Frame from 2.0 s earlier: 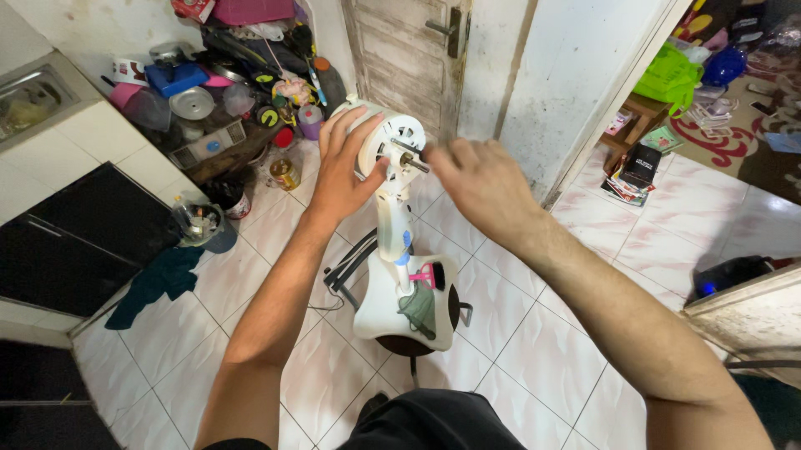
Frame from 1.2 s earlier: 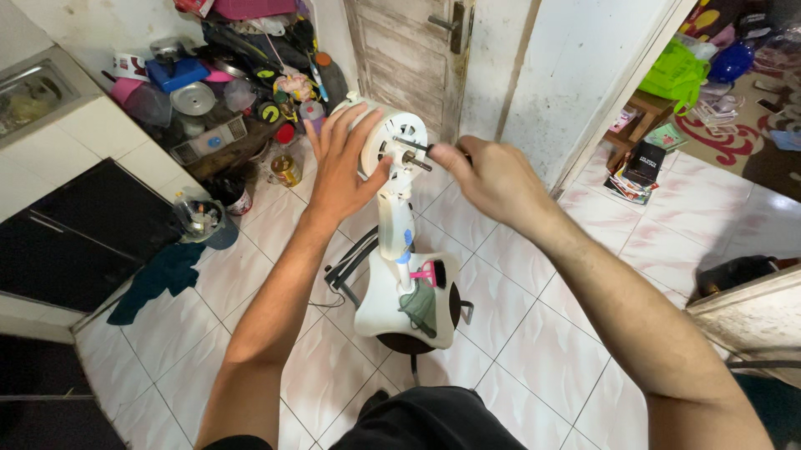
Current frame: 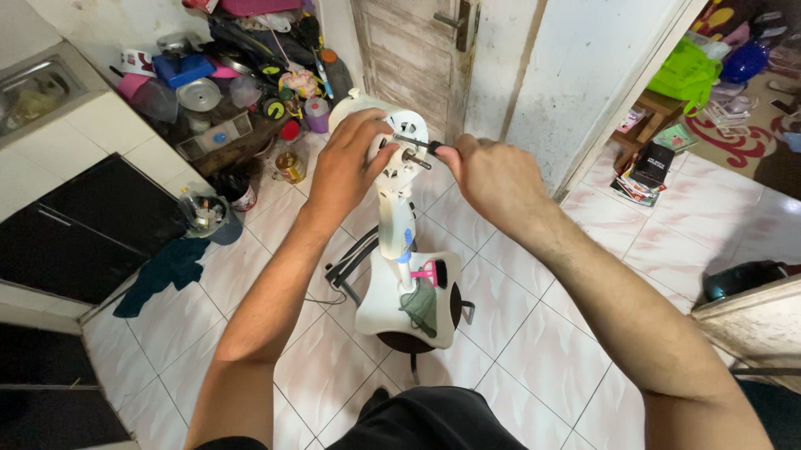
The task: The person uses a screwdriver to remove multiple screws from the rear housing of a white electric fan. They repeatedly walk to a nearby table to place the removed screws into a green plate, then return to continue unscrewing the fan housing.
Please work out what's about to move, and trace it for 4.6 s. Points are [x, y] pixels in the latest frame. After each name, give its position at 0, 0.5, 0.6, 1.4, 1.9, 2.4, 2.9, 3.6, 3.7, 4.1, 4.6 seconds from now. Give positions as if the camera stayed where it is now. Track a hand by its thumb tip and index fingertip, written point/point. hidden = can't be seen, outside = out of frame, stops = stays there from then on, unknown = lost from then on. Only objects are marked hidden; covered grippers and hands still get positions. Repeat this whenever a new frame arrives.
black-handled screwdriver: [434, 148] [447, 156] [457, 157] [480, 153] [515, 170] [650, 257] outside outside outside outside outside
small metal screw: [393, 136] hidden hidden hidden [382, 173] hidden hidden outside outside outside hidden
left hand: [396, 149]/[386, 131] [392, 148]/[388, 136] [392, 146]/[389, 134] [398, 145]/[396, 135] [357, 167]/[368, 155] [450, 244]/[456, 237] [627, 286]/[618, 303] outside outside outside outside
right hand: [439, 155]/[466, 163] [469, 177]/[460, 162] [465, 175]/[468, 160] [487, 167]/[491, 149] [518, 178]/[526, 165] [649, 268]/[656, 260] outside outside outside outside outside

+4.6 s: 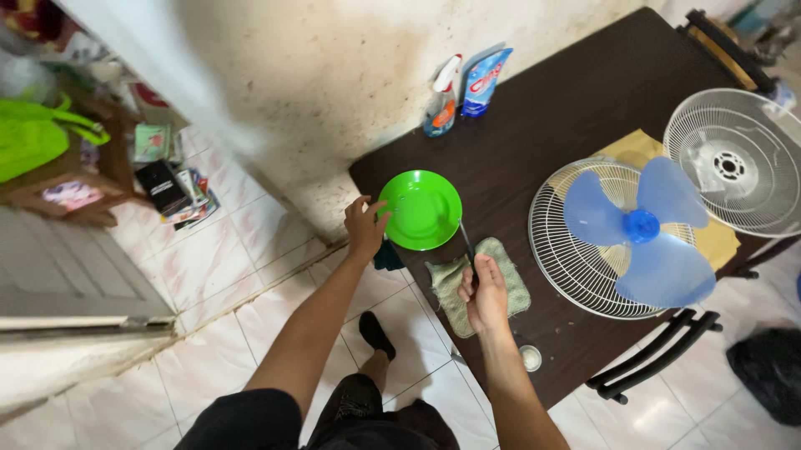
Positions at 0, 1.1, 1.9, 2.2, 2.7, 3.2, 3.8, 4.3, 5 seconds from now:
black-handled screwdriver: [472, 257] outside outside outside outside outside outside outside outside
left hand: [389, 215]/[384, 203] outside unknown
right hand: [480, 257]/[474, 259] outside outside outside outside outside outside outside outside

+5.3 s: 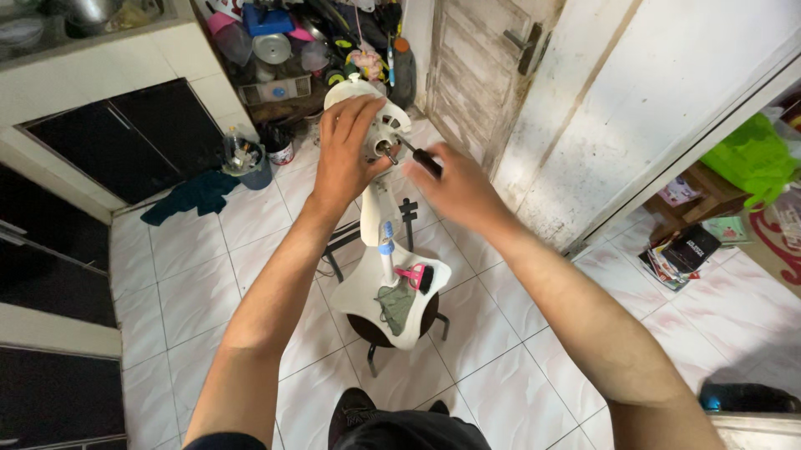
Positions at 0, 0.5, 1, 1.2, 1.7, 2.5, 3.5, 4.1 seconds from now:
black-handled screwdriver: [422, 157] [432, 160] [426, 162] [436, 163] stops
left hand: [392, 155]/[382, 102] [395, 166]/[389, 108] [397, 166]/[387, 110] [398, 165]/[387, 110] [396, 169]/[389, 112] stops
right hand: [412, 168]/[427, 158] [424, 174]/[444, 156] [425, 180]/[435, 164] [440, 157]/[443, 178] [438, 162]/[430, 187] [443, 177]/[443, 167] [449, 158]/[437, 183] [454, 161]/[450, 171]

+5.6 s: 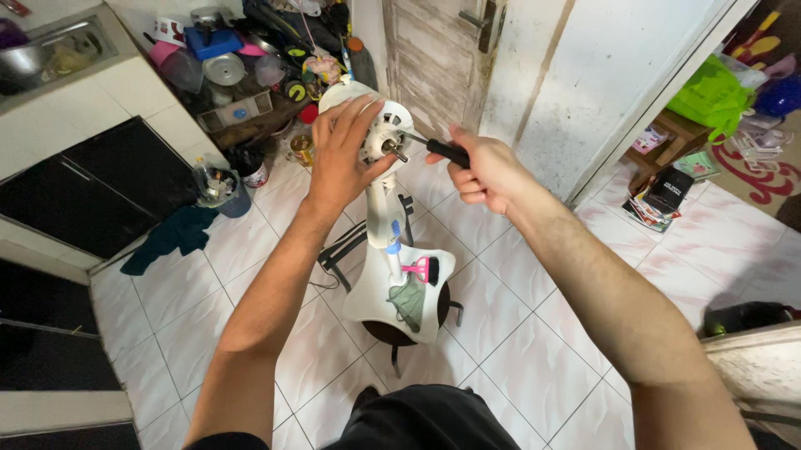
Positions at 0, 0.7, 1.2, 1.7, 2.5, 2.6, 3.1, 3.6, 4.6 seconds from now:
black-handled screwdriver: [437, 148] [438, 146] [437, 140] [432, 137] [443, 133] [438, 137] [441, 134] [436, 137] [480, 182]
small metal screw: [403, 132] [403, 132] [403, 132] [403, 132] [403, 132] [403, 132] hidden hidden [409, 149]
left hand: [393, 163]/[380, 105] [406, 157]/[406, 126] [402, 140]/[402, 118] [398, 141]/[399, 121] [394, 156]/[391, 117] [395, 155]/[391, 118] [397, 140]/[398, 115] [397, 138]/[399, 120] [405, 170]/[401, 154]
right hand: [439, 141]/[438, 155] [449, 138]/[447, 168] [438, 130]/[443, 155] [434, 131]/[449, 147] [458, 146]/[447, 131] [434, 151]/[450, 131] [453, 148]/[456, 135] [433, 149]/[456, 148] [494, 186]/[484, 186]

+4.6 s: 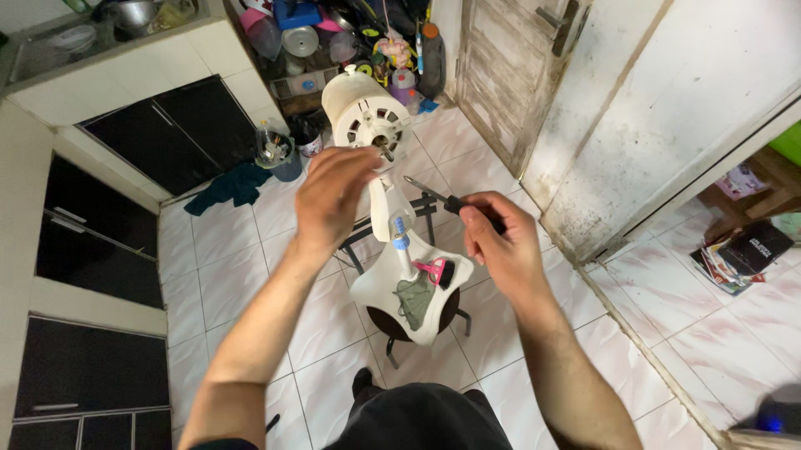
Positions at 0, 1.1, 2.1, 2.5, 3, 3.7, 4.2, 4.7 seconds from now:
black-handled screwdriver: [454, 205] [574, 358] outside outside outside outside outside [588, 408]
small metal screw: [382, 156] [380, 300] hidden hidden outside hidden hidden hidden
left hand: [374, 176]/[371, 160] [368, 281]/[377, 317] outside outside outside outside [675, 429]/[674, 416] [406, 334]/[414, 324]
right hand: [466, 212]/[459, 210] [595, 369]/[570, 364] outside outside outside outside outside [597, 423]/[592, 411]

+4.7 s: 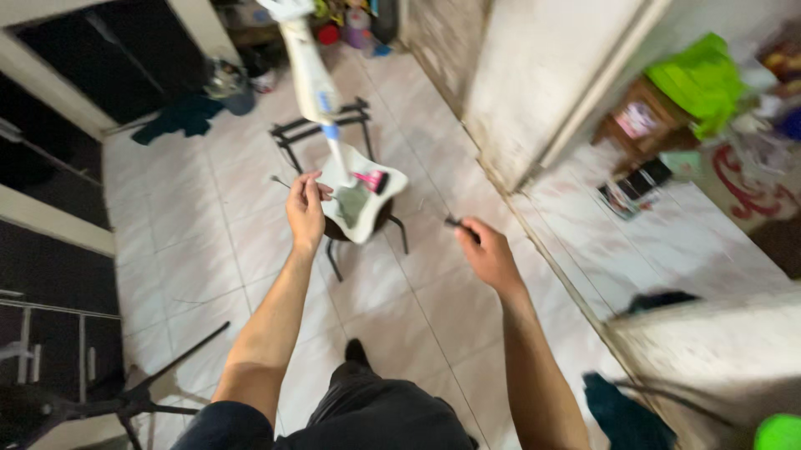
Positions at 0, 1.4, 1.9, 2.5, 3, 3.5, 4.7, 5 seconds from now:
black-handled screwdriver: [456, 224] [312, 14] [311, 26] [297, 7] [307, 16] [304, 21] [301, 7] outside
left hand: [311, 180]/[320, 174] [302, 15]/outside [305, 20]/outside [298, 17]/outside [274, 4]/outside [272, 1]/outside stops
right hand: [459, 232]/[461, 228] [314, 21]/[320, 22] [312, 34]/[317, 35] [292, 20]/[314, 25] [302, 13]/[321, 32] [306, 19]/[314, 28] outside/[313, 21] [291, 10]/[290, 5]

